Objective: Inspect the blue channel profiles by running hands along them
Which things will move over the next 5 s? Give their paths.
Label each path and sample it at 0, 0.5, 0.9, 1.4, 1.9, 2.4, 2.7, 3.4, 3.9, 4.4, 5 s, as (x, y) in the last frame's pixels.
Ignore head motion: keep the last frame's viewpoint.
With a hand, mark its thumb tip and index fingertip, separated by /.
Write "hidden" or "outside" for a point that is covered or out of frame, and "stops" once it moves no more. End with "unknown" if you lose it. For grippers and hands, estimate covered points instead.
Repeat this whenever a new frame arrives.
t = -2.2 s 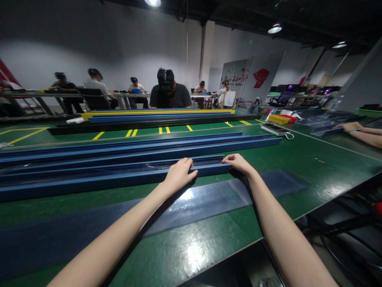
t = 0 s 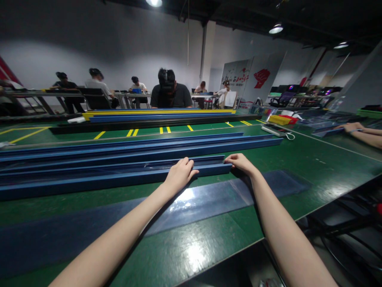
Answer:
right hand: (225, 161)/(225, 164) (226, 161)/(225, 163) (224, 162)/(224, 164) (224, 162)/(223, 165) (224, 161)/(223, 164) (222, 157)/(227, 165) (217, 161)/(224, 167) (214, 164)/(219, 168) (214, 166)/(220, 167) (214, 167)/(220, 167) (208, 170)/(213, 168)

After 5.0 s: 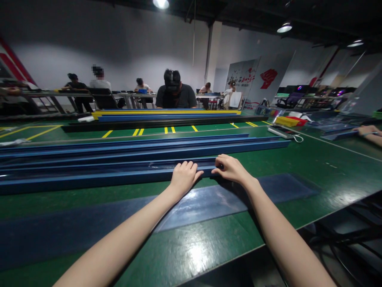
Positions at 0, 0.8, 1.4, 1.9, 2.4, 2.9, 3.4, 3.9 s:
long blue channel profile: (121, 175) (120, 174) (123, 173) (127, 174) (130, 173) stops
right hand: (213, 171)/(217, 169) (223, 168)/(228, 167) (211, 170)/(214, 171) (218, 169)/(221, 171) (222, 168)/(225, 170) (215, 171)/(217, 168) (215, 172)/(210, 167) (215, 171)/(211, 167)

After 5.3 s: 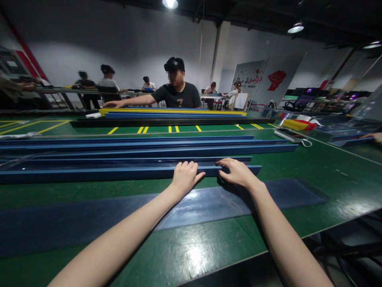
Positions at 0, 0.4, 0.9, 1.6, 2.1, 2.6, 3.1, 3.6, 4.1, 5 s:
long blue channel profile: (134, 169) (133, 169) (134, 169) (133, 169) (133, 169) (134, 170) (140, 169) (141, 170) (141, 170) (145, 169)
right hand: (220, 171)/(216, 165) (215, 171)/(215, 166) (215, 170)/(216, 167) (215, 169)/(219, 169) (213, 170)/(216, 170) (215, 170)/(219, 170) (227, 169)/(231, 169) (222, 169)/(227, 169) (215, 170)/(221, 170) (223, 169)/(228, 169)

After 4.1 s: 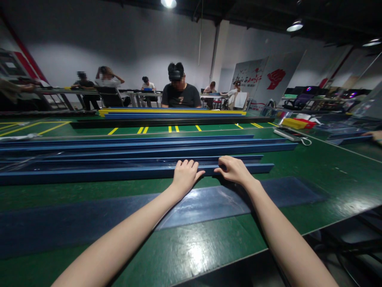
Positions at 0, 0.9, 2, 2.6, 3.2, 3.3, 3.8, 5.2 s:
right hand: (215, 169)/(221, 169) (223, 168)/(228, 168) (215, 171)/(213, 165) (215, 171)/(213, 164) (215, 171)/(214, 163) (215, 171)/(213, 163) (215, 171)/(213, 164) (214, 170)/(211, 166)

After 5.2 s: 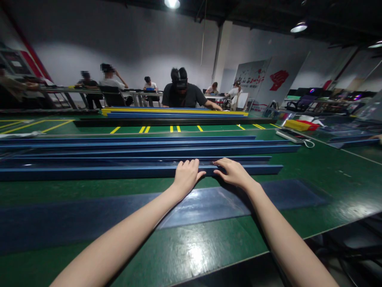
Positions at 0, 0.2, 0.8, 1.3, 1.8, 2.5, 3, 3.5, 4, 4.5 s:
right hand: (215, 171)/(213, 166) (216, 171)/(215, 169) (216, 171)/(217, 171) (215, 171)/(219, 171) stops

